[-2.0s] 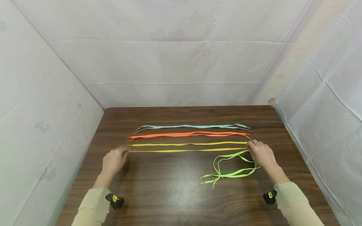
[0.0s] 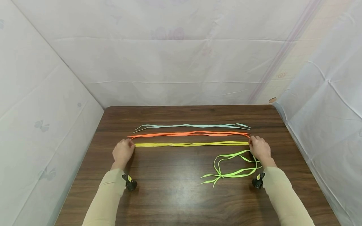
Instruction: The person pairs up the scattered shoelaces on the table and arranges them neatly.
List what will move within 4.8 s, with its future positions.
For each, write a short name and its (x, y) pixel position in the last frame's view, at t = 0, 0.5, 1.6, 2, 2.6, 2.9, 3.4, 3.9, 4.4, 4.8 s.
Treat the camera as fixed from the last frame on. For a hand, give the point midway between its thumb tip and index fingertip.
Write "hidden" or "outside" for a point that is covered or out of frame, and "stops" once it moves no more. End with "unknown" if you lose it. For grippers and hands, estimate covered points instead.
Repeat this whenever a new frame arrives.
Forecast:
neon green shoelace: (243, 151) (243, 151) (243, 151) (243, 151) (243, 151) (243, 151) (243, 153) (240, 152) (237, 151) (232, 154)
left hand: (127, 146) (127, 145) (157, 147) (174, 151) (198, 157) (206, 159) (207, 160) (202, 160) (191, 162) (179, 161)
right hand: (247, 144) (248, 144) (248, 150) (247, 151) (247, 152) (247, 153) (245, 154) stops

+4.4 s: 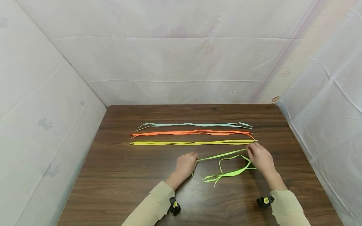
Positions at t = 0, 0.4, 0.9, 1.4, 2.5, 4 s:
neon green shoelace: (239, 151) (234, 153) (223, 155) (211, 154) (197, 155) (192, 154)
left hand: (192, 161) (181, 160) (168, 157) (155, 156) (133, 153) (126, 155)
right hand: (244, 151) (245, 152) (247, 153) (249, 154) (254, 155) (251, 152)

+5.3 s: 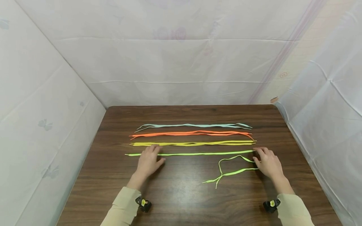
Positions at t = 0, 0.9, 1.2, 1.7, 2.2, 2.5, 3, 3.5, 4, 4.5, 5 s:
neon green shoelace: (253, 162) (253, 162) (253, 162) (250, 160) (248, 158) (250, 157) (239, 158) (221, 157) (205, 160) (198, 157) (194, 155)
left hand: (158, 154) (196, 168) (205, 174) (208, 178) (205, 177) (198, 171) (179, 166) (161, 163) (145, 160) (137, 158) (132, 157)
right hand: (251, 154) (243, 160) (242, 160) (245, 161) (247, 160) (247, 159) (244, 159) (243, 158) (243, 158) (244, 157) (245, 155)

